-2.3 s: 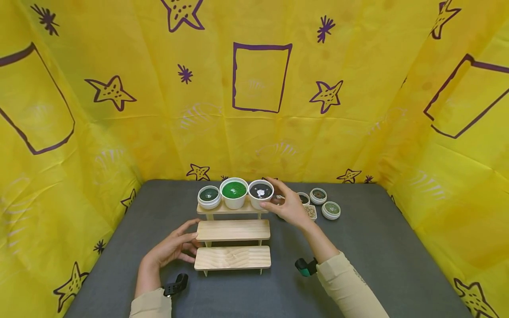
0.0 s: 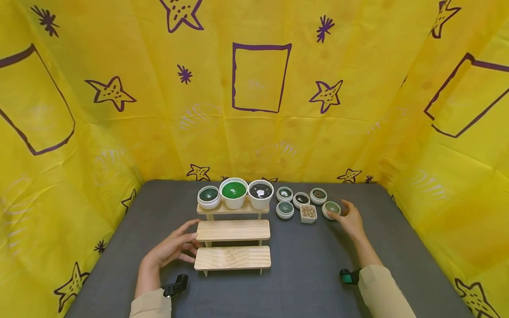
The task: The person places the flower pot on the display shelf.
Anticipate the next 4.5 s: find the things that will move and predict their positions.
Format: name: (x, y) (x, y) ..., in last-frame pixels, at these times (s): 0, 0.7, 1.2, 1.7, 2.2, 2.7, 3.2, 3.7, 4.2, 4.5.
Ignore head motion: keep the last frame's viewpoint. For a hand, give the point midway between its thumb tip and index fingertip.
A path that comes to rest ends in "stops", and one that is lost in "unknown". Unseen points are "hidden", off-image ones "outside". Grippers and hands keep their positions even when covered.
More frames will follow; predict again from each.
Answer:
round white pot with light green filling: (331, 210) (332, 210) (331, 210) (332, 210) (333, 210) (335, 208) (324, 206) (307, 205) (295, 209) (288, 212)
right hand: (335, 207) (332, 210) (332, 210) (332, 210) (334, 210) (335, 208) (322, 205) (305, 205) (292, 209) (286, 212)

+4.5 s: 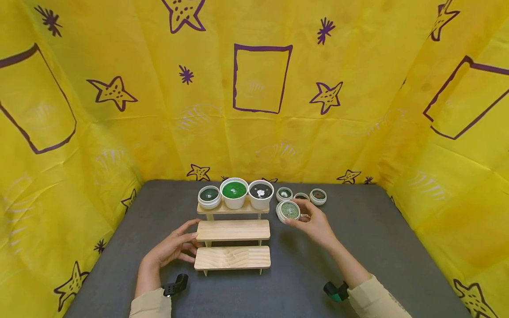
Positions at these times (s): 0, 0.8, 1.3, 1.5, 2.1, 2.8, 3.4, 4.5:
round white pot with light green filling: (289, 211) (273, 225) (261, 227) (257, 228) (246, 228) (227, 227) (218, 226) (210, 226)
right hand: (286, 212) (268, 227) (256, 229) (253, 229) (242, 228) (222, 229) (211, 227) (205, 227)

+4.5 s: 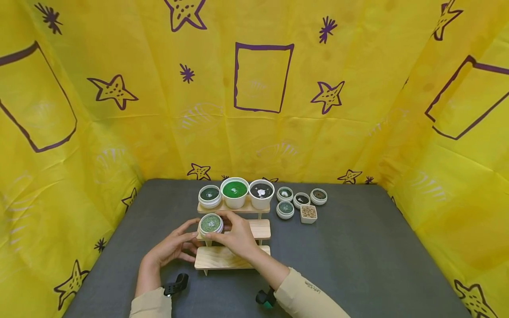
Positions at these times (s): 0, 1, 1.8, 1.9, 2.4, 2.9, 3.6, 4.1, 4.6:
right hand: (205, 226) (217, 227) (237, 231) (240, 231) (256, 231) (273, 227) (304, 213) (309, 212) (310, 213)

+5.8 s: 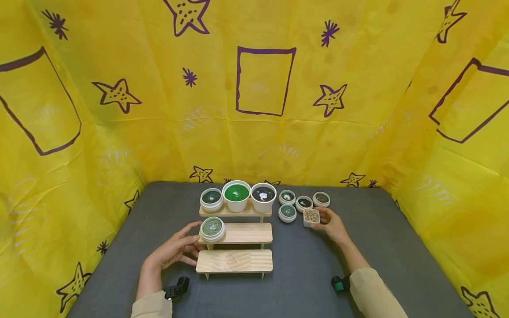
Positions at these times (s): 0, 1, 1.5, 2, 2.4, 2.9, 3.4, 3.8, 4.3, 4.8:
square white pot with pebbles: (311, 217) (311, 219) (307, 220) (300, 218) (296, 218) (288, 222) (275, 228) (263, 230) (246, 229) (239, 228)
right hand: (312, 218) (311, 220) (308, 221) (301, 220) (296, 220) (288, 225) (275, 231) (262, 233) (246, 231) (238, 230)

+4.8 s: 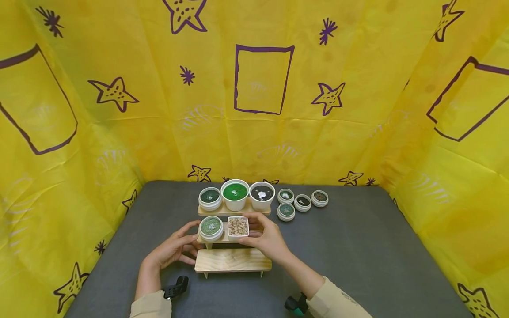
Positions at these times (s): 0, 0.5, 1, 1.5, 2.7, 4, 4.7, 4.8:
right hand: (237, 229) (235, 228) (234, 228) (233, 228) (234, 229) (257, 229) (276, 222) (279, 220)

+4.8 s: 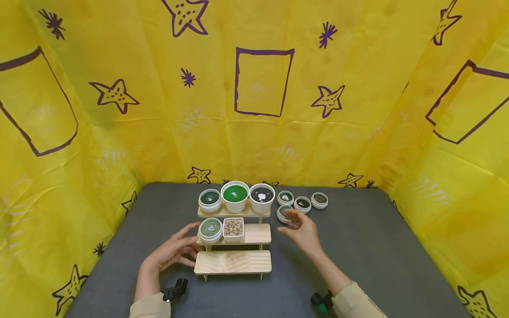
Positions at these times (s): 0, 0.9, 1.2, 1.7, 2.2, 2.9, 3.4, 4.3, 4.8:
right hand: (279, 222) (286, 214) stops

